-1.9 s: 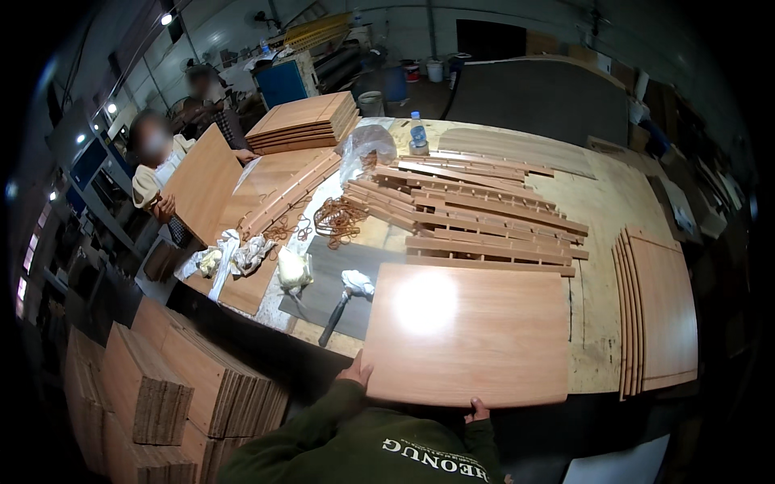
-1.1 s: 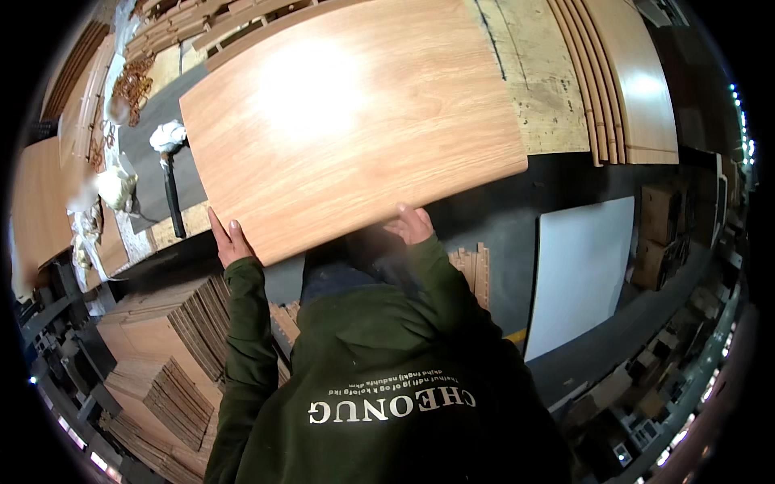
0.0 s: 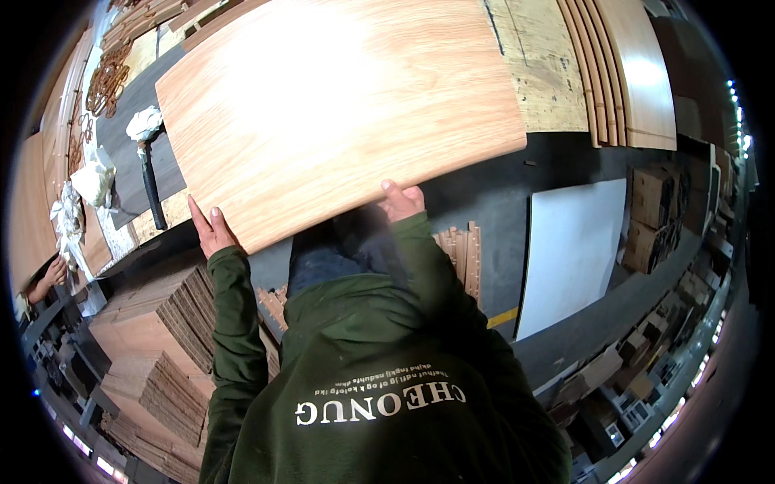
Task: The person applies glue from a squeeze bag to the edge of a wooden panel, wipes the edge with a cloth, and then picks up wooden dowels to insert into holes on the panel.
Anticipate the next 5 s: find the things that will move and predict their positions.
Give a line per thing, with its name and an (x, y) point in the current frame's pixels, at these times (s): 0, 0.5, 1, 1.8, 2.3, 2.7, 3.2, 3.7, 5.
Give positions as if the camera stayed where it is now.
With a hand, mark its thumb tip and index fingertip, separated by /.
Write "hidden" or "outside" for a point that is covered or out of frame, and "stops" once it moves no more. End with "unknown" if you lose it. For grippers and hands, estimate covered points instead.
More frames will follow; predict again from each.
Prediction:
large wooden panel: (339, 111) (346, 107) (347, 103) (286, 81) (206, 14) outside outside outside outside
hammer with cloth-wrapped head: (147, 160) (147, 160) (147, 160) (147, 160) (147, 160) (146, 147) (45, 139) hidden (40, 150)
left hand: (213, 207)/(189, 195) (202, 216)/(183, 200) (129, 275)/(142, 222) (88, 357)/(64, 233) unknown
right hand: (382, 183)/(379, 173) (412, 194)/(402, 184) (438, 178)/(470, 144) outside unknown

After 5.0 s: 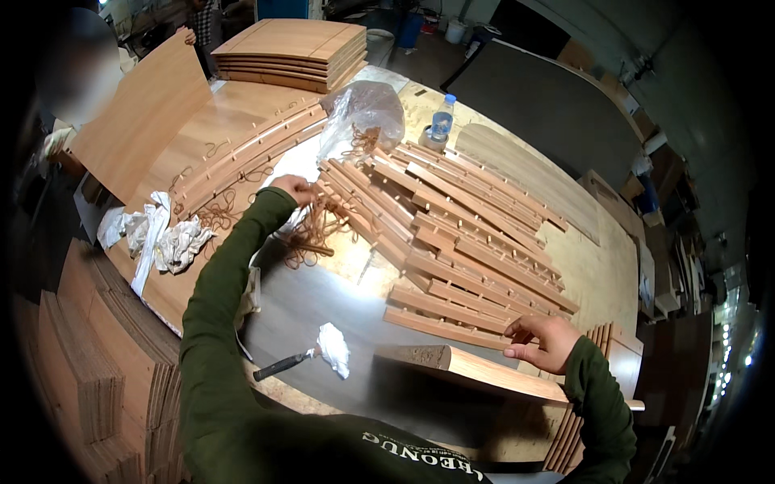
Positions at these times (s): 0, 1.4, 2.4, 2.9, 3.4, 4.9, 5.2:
brown rubber bands: (315, 200) (515, 327) (531, 307) (529, 307) (504, 322) (544, 333) (544, 333)
left hand: (313, 196)/(309, 192) (495, 314)/(493, 317) (517, 300)/(518, 285) (501, 316)/(518, 297) (482, 289)/(490, 288) (515, 314)/(514, 310) (467, 272)/(467, 285)
right hand: (508, 352)/(513, 334) (528, 316)/(521, 325) (520, 325)/(517, 291) (524, 317)/(522, 303) (512, 335)/(509, 314) (562, 312)/(551, 321) (559, 316)/(559, 331)

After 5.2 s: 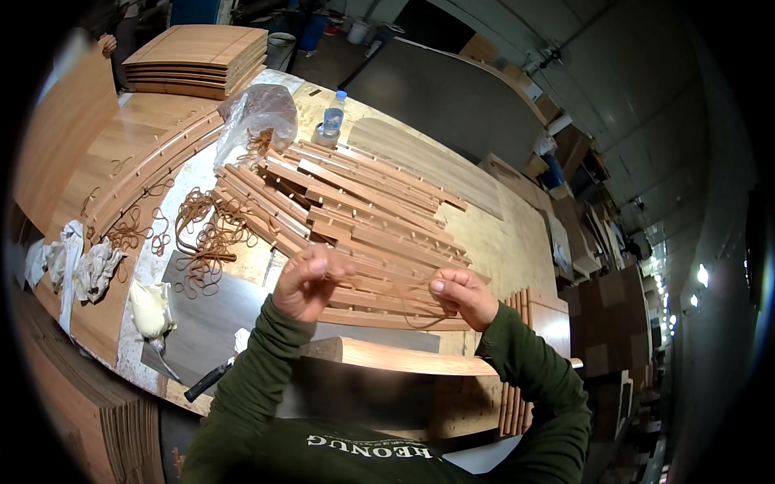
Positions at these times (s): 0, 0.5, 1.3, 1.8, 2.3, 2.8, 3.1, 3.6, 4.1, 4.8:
large wooden panel: (418, 367) (418, 367) (418, 367) (418, 367) (418, 367) (418, 367) (485, 360) (473, 364) (555, 376) (524, 441)
brown rubber bands: (418, 302) (422, 306) (419, 287) (420, 276) (419, 274) (453, 252) (496, 318) (527, 370) (633, 339) (626, 321)
left hand: (319, 256)/(324, 270) (299, 287)/(303, 299) (192, 222)/(196, 226) (183, 268)/(180, 265) (179, 236)/(184, 244) (421, 338)/(429, 205) (378, 304)/(456, 264) (390, 323)/(399, 301) (312, 335)/(331, 312) (301, 291)/(340, 263)
right hand: (432, 282)/(437, 297) (431, 293)/(424, 296) (429, 282)/(417, 272) (432, 270)/(421, 256) (439, 263)/(422, 256) (476, 231)/(447, 204) (599, 300)/(614, 265) (540, 367)/(551, 354) (619, 334)/(611, 335) (599, 327)/(601, 301)

